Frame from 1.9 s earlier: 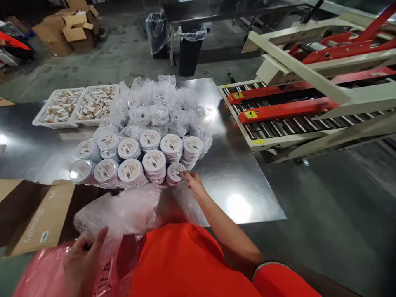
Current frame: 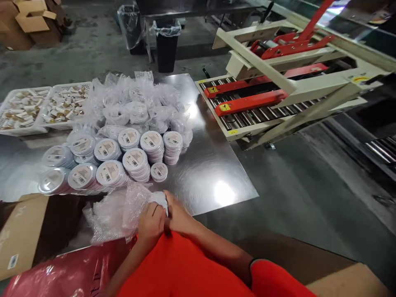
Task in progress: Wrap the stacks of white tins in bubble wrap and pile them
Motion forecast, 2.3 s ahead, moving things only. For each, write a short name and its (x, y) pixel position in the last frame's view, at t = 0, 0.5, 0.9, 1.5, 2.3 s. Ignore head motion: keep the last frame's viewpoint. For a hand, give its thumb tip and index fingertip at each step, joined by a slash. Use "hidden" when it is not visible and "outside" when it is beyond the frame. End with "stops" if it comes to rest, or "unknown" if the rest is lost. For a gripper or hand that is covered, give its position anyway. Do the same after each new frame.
stack of white tins: (158, 203) (162, 205) (162, 198) (158, 81) hidden
bubble wrap pouch: (139, 206) (154, 208) (164, 202) (156, 79) hidden
left hand: (163, 209)/(163, 215) (150, 197)/(149, 210) (154, 200)/(155, 212) (132, 212)/(136, 219) (122, 229)/(124, 227)
right hand: (161, 219)/(160, 194) (169, 197)/(173, 206) (176, 194)/(174, 195) (167, 92)/(164, 94) (176, 138)/(180, 138)

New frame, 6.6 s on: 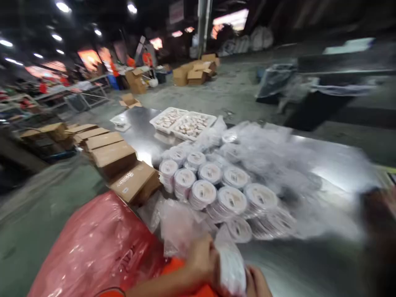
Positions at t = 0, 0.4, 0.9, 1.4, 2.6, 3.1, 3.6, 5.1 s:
stack of white tins: (231, 268) (223, 273) (226, 276) (232, 282) (247, 275) (237, 264) (215, 251) hidden
bubble wrap pouch: (228, 257) (224, 264) (230, 267) (236, 272) (242, 263) (239, 263) (213, 247) hidden
left hand: (218, 252)/(215, 253) (212, 250)/(209, 259) (216, 256)/(214, 260) (219, 261)/(221, 262) (232, 274)/(234, 276) (218, 247)/(217, 244) (237, 270)/(241, 273) (168, 220)/(166, 219)
right hand: (240, 266)/(236, 269) (239, 278)/(237, 282) (242, 272)/(248, 281) (248, 274)/(245, 274) (245, 274)/(249, 265) (263, 296)/(257, 274) (221, 276)/(220, 261) (313, 252)/(320, 257)

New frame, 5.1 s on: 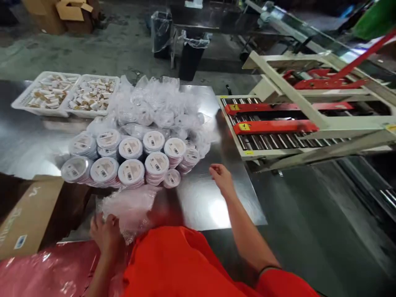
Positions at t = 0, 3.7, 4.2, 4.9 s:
stack of white tins: (191, 154) (150, 234) (153, 236) (162, 228)
bubble wrap pouch: (129, 210) (122, 225) (125, 223) (129, 221)
left hand: (116, 218)/(115, 218) (94, 230)/(92, 230) unknown
right hand: (209, 166)/(212, 166) (160, 228)/(155, 228) (161, 234)/(152, 228) (171, 226)/(161, 221)

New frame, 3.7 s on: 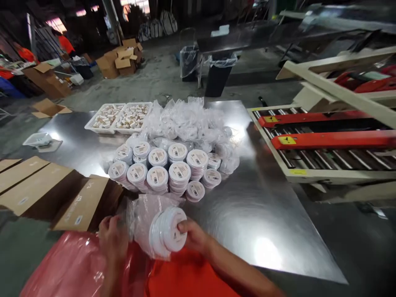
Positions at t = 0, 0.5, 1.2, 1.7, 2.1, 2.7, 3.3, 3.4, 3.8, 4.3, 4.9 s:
stack of white tins: (169, 231) (172, 234) (180, 229) (185, 232) (190, 224) (186, 221) (191, 232) (189, 233) (191, 234) (193, 241) (190, 229)
bubble wrap pouch: (145, 221) (148, 220) (152, 219) (158, 216) (167, 212) (174, 214) (180, 228) (181, 230) (189, 226) (188, 232) (187, 227)
right hand: (178, 229)/(173, 228) (179, 235)/(170, 228) (188, 226)/(180, 222) (184, 246)/(180, 214) (187, 236)/(186, 205) (184, 230)/(185, 205) (195, 220)/(193, 224) (192, 224)/(194, 230) (200, 220)/(200, 223) (194, 242)/(198, 224) (196, 218)/(195, 221)

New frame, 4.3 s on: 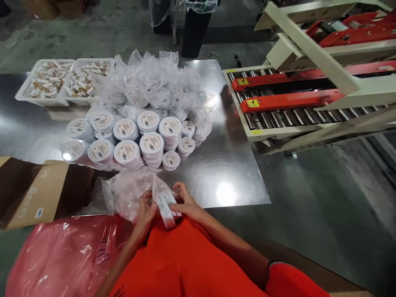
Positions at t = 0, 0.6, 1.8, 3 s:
stack of white tins: (167, 207) (164, 197) (169, 196) (165, 190)
bubble wrap pouch: (164, 199) (163, 195) (164, 190) (165, 190)
left hand: (159, 201)/(153, 195) (168, 212)/(156, 186) (166, 196)/(165, 191) (159, 195)/(159, 189)
right hand: (169, 207)/(174, 190) (171, 186)/(170, 188) (169, 176)/(176, 179) (172, 185)/(171, 184)

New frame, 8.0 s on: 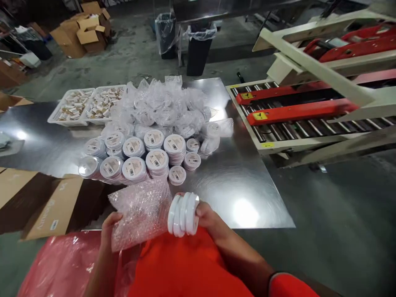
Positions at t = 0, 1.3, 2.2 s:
stack of white tins: (184, 214) (159, 231) (173, 212)
left hand: (124, 214)/(126, 217) (156, 222)/(155, 218) (158, 224)/(159, 235)
right hand: (190, 212)/(179, 203) (169, 232)/(160, 223) (167, 222)/(175, 202)

